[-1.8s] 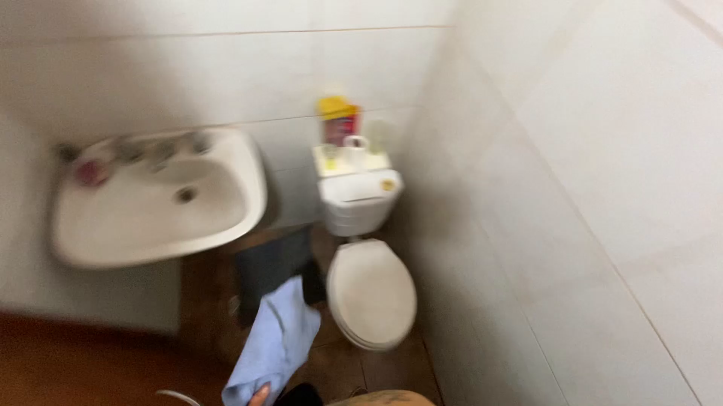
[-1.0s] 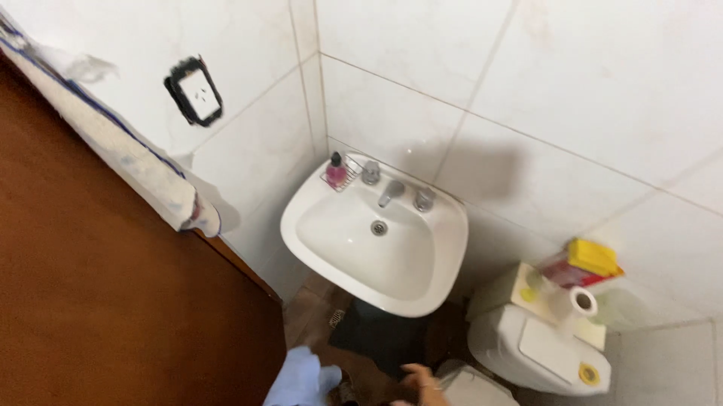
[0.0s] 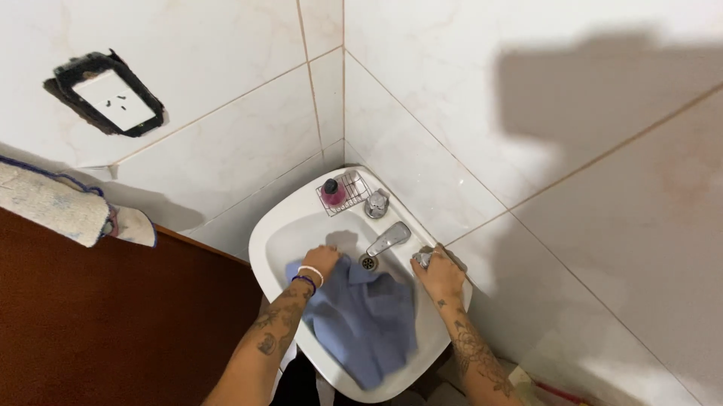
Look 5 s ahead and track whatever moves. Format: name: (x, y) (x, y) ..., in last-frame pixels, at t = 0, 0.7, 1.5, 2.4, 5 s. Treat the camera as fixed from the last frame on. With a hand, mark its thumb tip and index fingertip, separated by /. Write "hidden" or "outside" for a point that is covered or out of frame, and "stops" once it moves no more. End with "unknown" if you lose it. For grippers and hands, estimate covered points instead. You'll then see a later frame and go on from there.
blue cloth: (359, 316) (339, 275) (339, 275) (339, 275) (350, 279)
small clear bottle of yellowish soap: outside outside outside (350, 341) hidden
clear pump cap with dip tube: hidden hidden outside (358, 320) hidden
left hand: (334, 258)/(337, 259) (306, 310)/(308, 293) (369, 316)/(381, 312) (365, 362)/(368, 334) (366, 319)/(388, 306)
right hand: (411, 259)/(433, 258) (407, 294)/(415, 283) (508, 405)/outside (351, 323)/(350, 319) unknown

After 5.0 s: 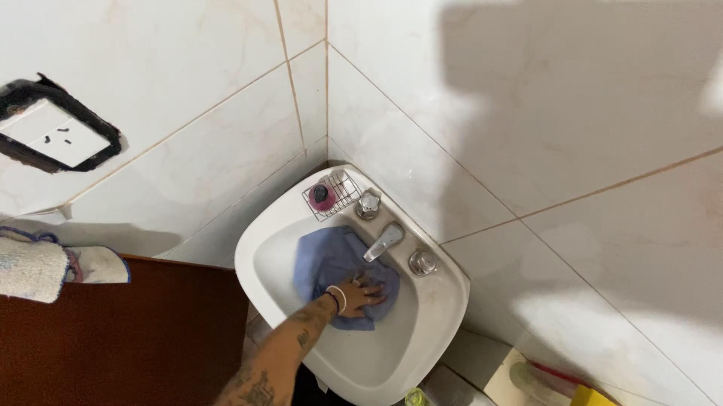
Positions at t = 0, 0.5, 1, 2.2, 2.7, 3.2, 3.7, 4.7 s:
blue cloth: (345, 274) (351, 282) (355, 290) stops
small clear bottle of yellowish soap: hidden hidden (408, 384) (347, 294) (329, 302) stops
clear pump cap with dip tube: hidden hidden (436, 405) (426, 318) (410, 345) (411, 353) stops
left hand: (366, 314)/(386, 299) (359, 314)/(368, 282) (341, 315)/(357, 297) (336, 278)/(337, 287) (338, 314)/(335, 294) (338, 317)/(336, 295) (338, 316)/(335, 296) (330, 310)/(327, 290)

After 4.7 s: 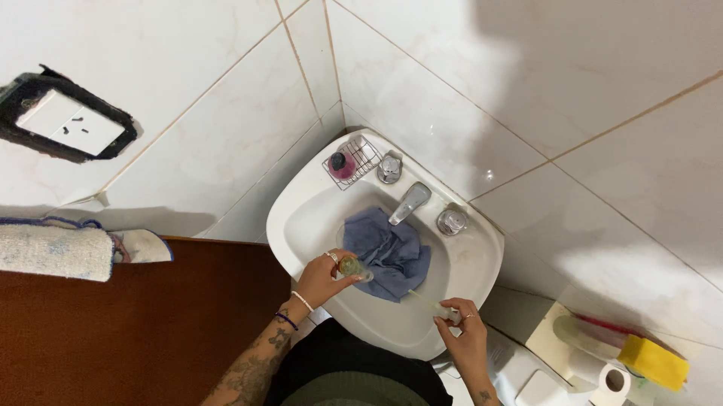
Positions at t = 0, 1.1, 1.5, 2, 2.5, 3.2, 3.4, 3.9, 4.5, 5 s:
small clear bottle of yellowish soap: (354, 270) (352, 259) (352, 260) (364, 263) (359, 262) (386, 266) (372, 263) (365, 260) stops
clear pump cap with dip tube: (446, 314) (447, 315) (447, 316) (445, 319) (446, 322) (446, 326) stops
left hand: (360, 277)/(356, 259) (360, 270)/(352, 249) (358, 267)/(347, 250) (377, 278)/(369, 258) (374, 277)/(362, 255) (398, 278)/(385, 259) (386, 274)/(372, 254) (376, 268)/(362, 250) stops
right hand: (437, 318)/(441, 306) (437, 319)/(440, 309) (438, 319)/(440, 308) (437, 321)/(437, 311) (438, 327)/(439, 314) (440, 330)/(440, 318) stops

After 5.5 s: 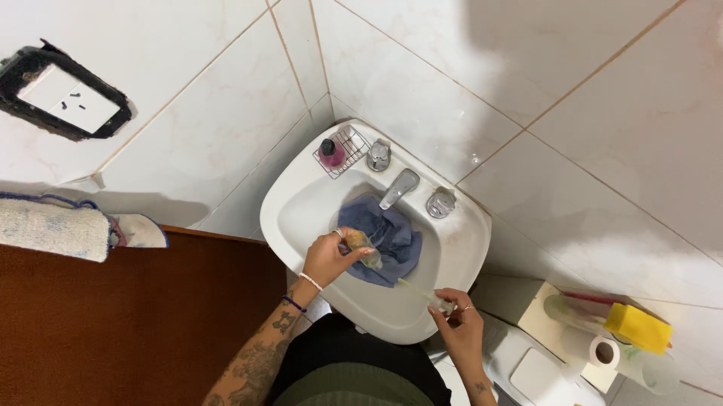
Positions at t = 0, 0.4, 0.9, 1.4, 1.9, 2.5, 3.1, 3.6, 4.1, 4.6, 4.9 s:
small clear bottle of yellowish soap: (363, 247) (364, 251) (366, 253) (356, 248) (346, 246) (345, 244) (345, 241) (350, 242) (353, 245) (392, 280) (424, 284)
clear pump cap with dip tube: (441, 304) (428, 296) (413, 289) (408, 283) (398, 279) (392, 280) (395, 286) (398, 284) (408, 269) (409, 292) (445, 301)
left hand: (372, 251)/(358, 244) (365, 246)/(358, 246) (361, 242)/(357, 250) (346, 235)/(350, 241) (337, 233)/(337, 244) (336, 231)/(335, 235) (335, 231)/(331, 238) (341, 232)/(332, 240) (343, 230)/(348, 237) (382, 264)/(385, 273) (381, 254)/(388, 239)
right hand: (432, 306)/(435, 296) (420, 300)/(425, 292) (407, 297)/(414, 283) (412, 295)/(411, 288) (388, 280)/(399, 277) (390, 277)/(394, 275) (396, 297)/(404, 285) (399, 300)/(400, 282) (404, 272)/(405, 266) (385, 293)/(393, 267) (422, 296)/(434, 277)

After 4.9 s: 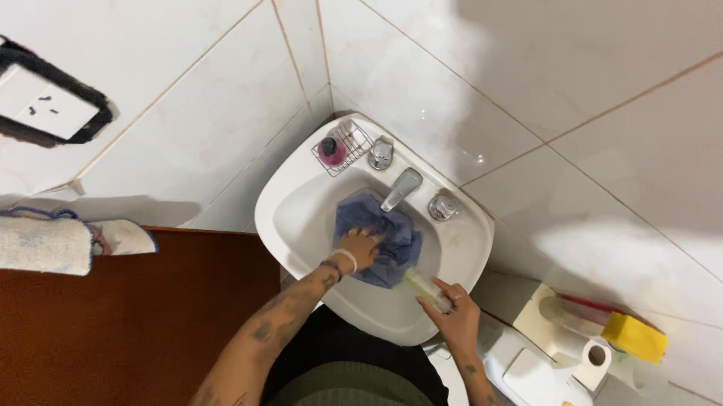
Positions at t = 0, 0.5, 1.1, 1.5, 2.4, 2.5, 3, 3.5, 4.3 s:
small clear bottle of yellowish soap: (421, 286) (451, 326) (450, 324) (439, 322) (407, 307) (404, 306) (403, 287) (396, 267) (400, 271)
clear pump cap with dip tube: (443, 304) (469, 348) (467, 346) (457, 341) (429, 319) (427, 318) (427, 298) (424, 280) (429, 281)
left hand: (377, 251)/(385, 236) (374, 240)/(391, 232) (363, 247)/(377, 245) (361, 247)/(377, 247) (362, 260)/(371, 251) (370, 266)/(377, 254) (397, 269)/(390, 279) (395, 274)/(393, 259) (392, 274)/(392, 262)
right hand: (420, 299)/(432, 279) (445, 337)/(460, 320) (445, 336)/(458, 317) (435, 333)/(448, 319) (407, 320)/(418, 302) (405, 320)/(415, 301) (410, 304)/(421, 277) (423, 283)/(421, 276) (425, 286)/(423, 274)

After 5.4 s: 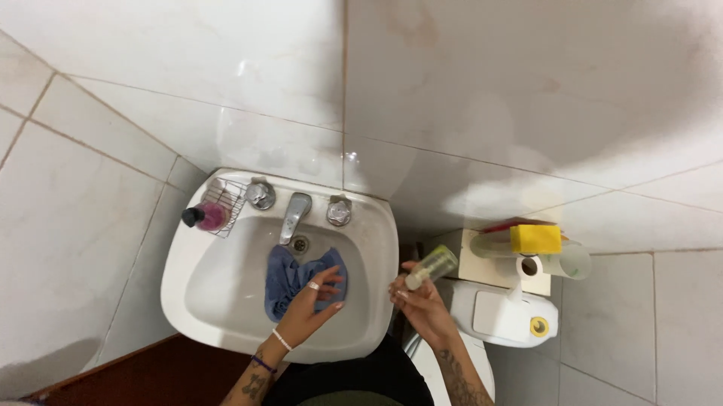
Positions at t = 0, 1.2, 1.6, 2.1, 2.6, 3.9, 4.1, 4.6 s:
small clear bottle of yellowish soap: (436, 263) (562, 273) (544, 263) (537, 261) (530, 264) hidden hidden hidden
clear pump cap with dip tube: (415, 280) (578, 280) (560, 267) hidden hidden hidden hidden hidden
left hand: (341, 302)/(338, 267) (342, 315)/(340, 283) (337, 323)/(334, 290) (335, 317)/(332, 287) (333, 316)/(330, 286) (273, 291)/(269, 291) (270, 293)/(258, 284) (283, 304)/(268, 287)
right hand: (400, 293)/(403, 267) (549, 276)/(573, 266) (539, 265)/(557, 254) (532, 264)/(543, 250) (527, 277)/(547, 258) (338, 259)/(344, 261) (326, 256)/(346, 250) (316, 293)/(331, 263)

